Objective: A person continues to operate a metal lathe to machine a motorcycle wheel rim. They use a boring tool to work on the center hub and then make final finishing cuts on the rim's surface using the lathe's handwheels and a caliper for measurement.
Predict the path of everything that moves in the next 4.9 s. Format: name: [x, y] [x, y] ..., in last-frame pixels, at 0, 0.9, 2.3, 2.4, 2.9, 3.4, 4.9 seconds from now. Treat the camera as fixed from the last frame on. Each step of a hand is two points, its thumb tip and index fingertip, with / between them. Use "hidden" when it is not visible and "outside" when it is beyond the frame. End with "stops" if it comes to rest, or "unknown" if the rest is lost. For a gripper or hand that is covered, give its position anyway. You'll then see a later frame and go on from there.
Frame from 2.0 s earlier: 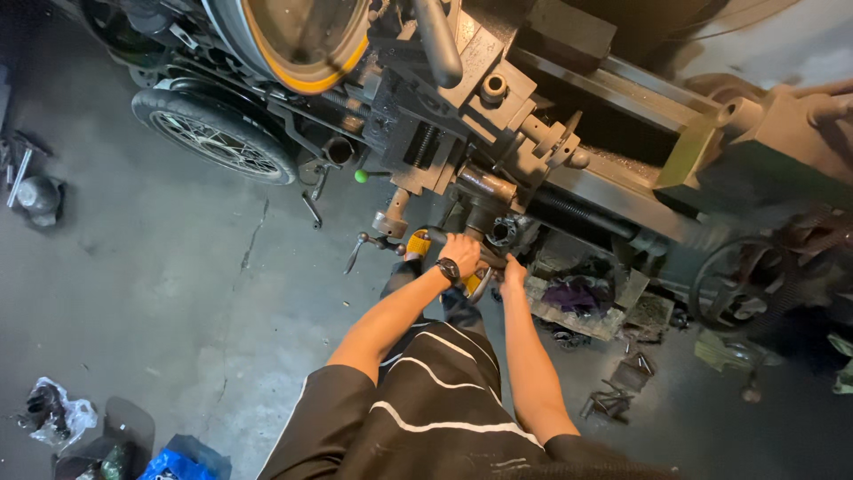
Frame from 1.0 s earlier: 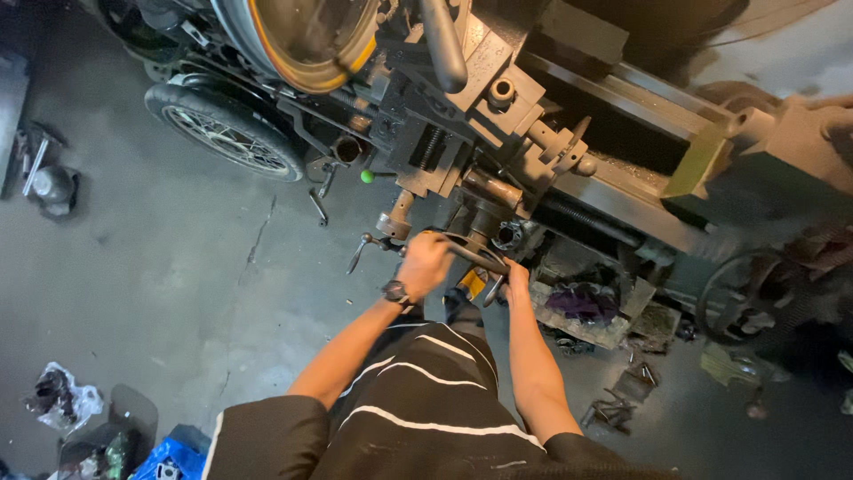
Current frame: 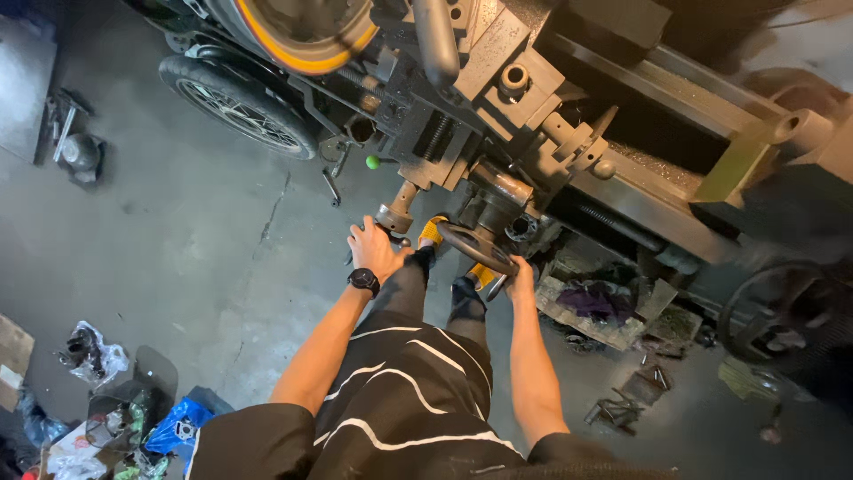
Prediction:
left hand: [409, 263]/[379, 243] [460, 267]/[444, 259] [477, 243]/[464, 246] [476, 241]/[465, 245] [466, 239]/[458, 240] [472, 240]/[434, 231] [472, 243]/[453, 240]
right hand: [507, 249]/[506, 253] [481, 261]/[497, 264] [461, 252]/[487, 260] [470, 260]/[489, 260] [485, 265]/[499, 263] [481, 266]/[497, 266] [477, 264]/[499, 252]

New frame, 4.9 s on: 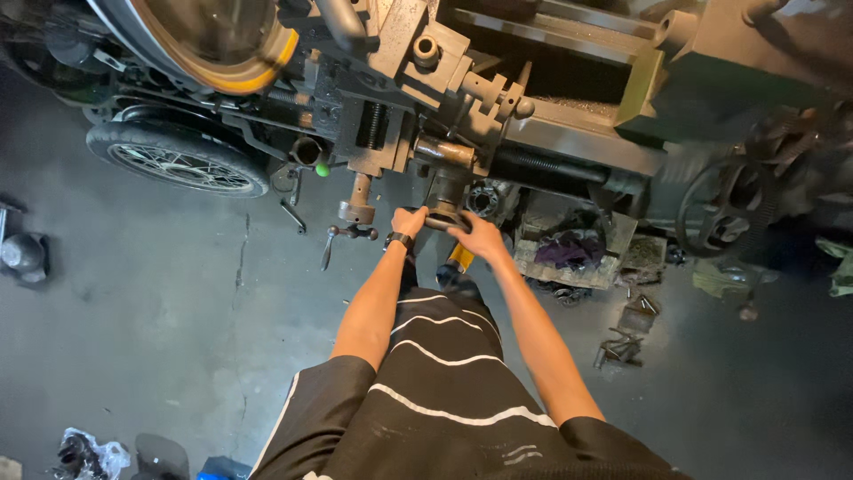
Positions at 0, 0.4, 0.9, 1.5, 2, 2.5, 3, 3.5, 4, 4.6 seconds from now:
left hand: [433, 216]/[416, 220] [428, 214]/[410, 218] [451, 216]/[433, 237] [448, 218]/[432, 226] [441, 218]/[424, 226] [432, 215]/[419, 221] [430, 205]/[414, 220] [453, 219]/[432, 228] [449, 216]/[433, 224] [434, 214]/[418, 222]
right hand: [443, 232]/[460, 218] [446, 236]/[461, 236] [441, 230]/[461, 238] [428, 231]/[453, 239] [421, 230]/[449, 232] [448, 232]/[461, 227] [442, 236]/[455, 237] [438, 226]/[453, 235] [425, 228]/[449, 232] [450, 230]/[463, 222]

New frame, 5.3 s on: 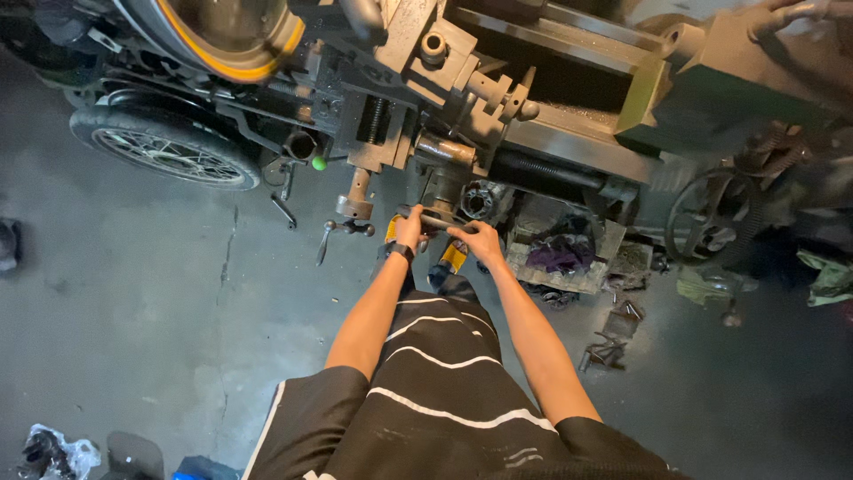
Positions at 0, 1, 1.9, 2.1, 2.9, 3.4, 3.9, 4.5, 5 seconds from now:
left hand: [427, 205]/[412, 219] [448, 216]/[429, 226] [429, 210]/[416, 217] [425, 206]/[413, 215] [450, 219]/[427, 227] [442, 214]/[426, 221] [432, 211]/[418, 217] [451, 214]/[424, 227] [450, 217]/[430, 228]
right hand: [444, 230]/[460, 235] [426, 228]/[448, 235] [447, 234]/[458, 227] [443, 233]/[455, 227] [432, 229]/[444, 226] [445, 239]/[453, 221] [445, 233]/[458, 233] [439, 231]/[456, 235] [432, 229]/[452, 237]

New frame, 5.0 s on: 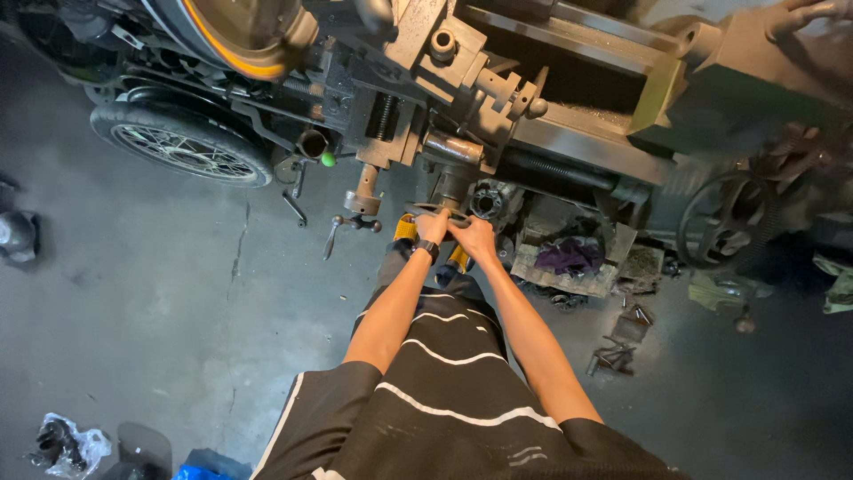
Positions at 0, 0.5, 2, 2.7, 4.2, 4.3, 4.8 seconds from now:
left hand: [456, 214]/[436, 225] [452, 213]/[435, 222] [465, 213]/[441, 231] [455, 216]/[441, 224] [444, 211]/[403, 210] stops

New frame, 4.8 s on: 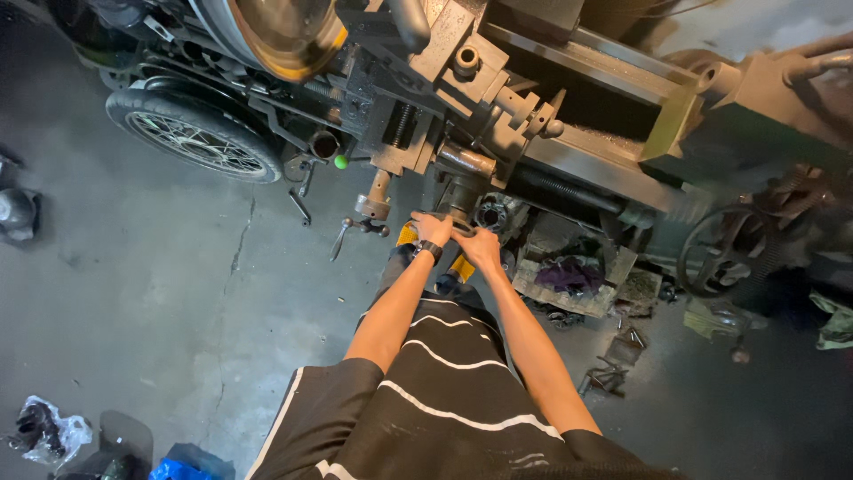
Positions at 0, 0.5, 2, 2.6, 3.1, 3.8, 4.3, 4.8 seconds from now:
left hand: [451, 219]/[409, 215] [446, 217]/[414, 216] [454, 221]/[414, 217] [451, 217]/[411, 214] [437, 208]/[408, 212] [388, 235]/[342, 216] [361, 239]/[373, 228] [375, 254]/[346, 225]
right hand: [444, 233]/[464, 249] [436, 236]/[464, 240] [448, 237]/[466, 242] [439, 229]/[465, 249] [429, 232]/[457, 248] [426, 230]/[455, 240] [425, 233]/[456, 244] [462, 228]/[472, 240]

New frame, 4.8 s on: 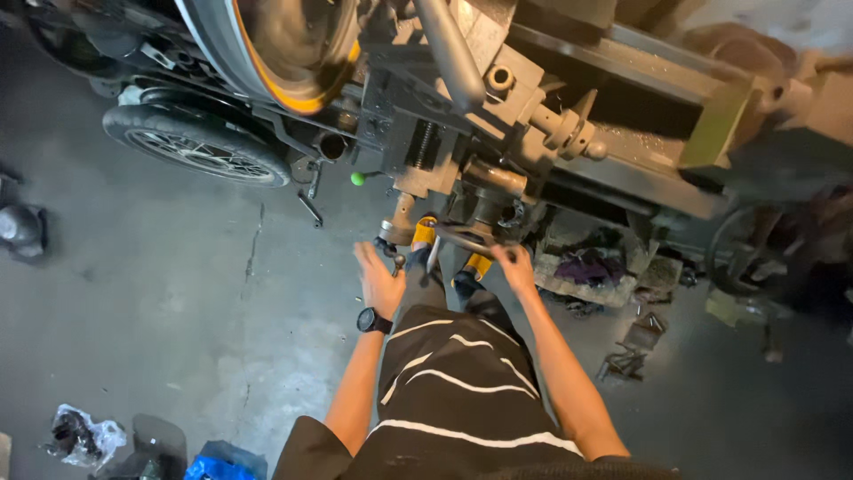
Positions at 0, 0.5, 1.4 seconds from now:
round metal carriage handwheel: [475, 243] [478, 247] [490, 253]
metal cross-slide ball crank handle: [388, 251] [383, 262] [423, 265]
left hand: [402, 277]/[370, 249] [394, 277]/[394, 269] [269, 195]/[262, 203]
right hand: [491, 247]/[499, 255] [509, 239]/[506, 245] [492, 281]/[515, 288]

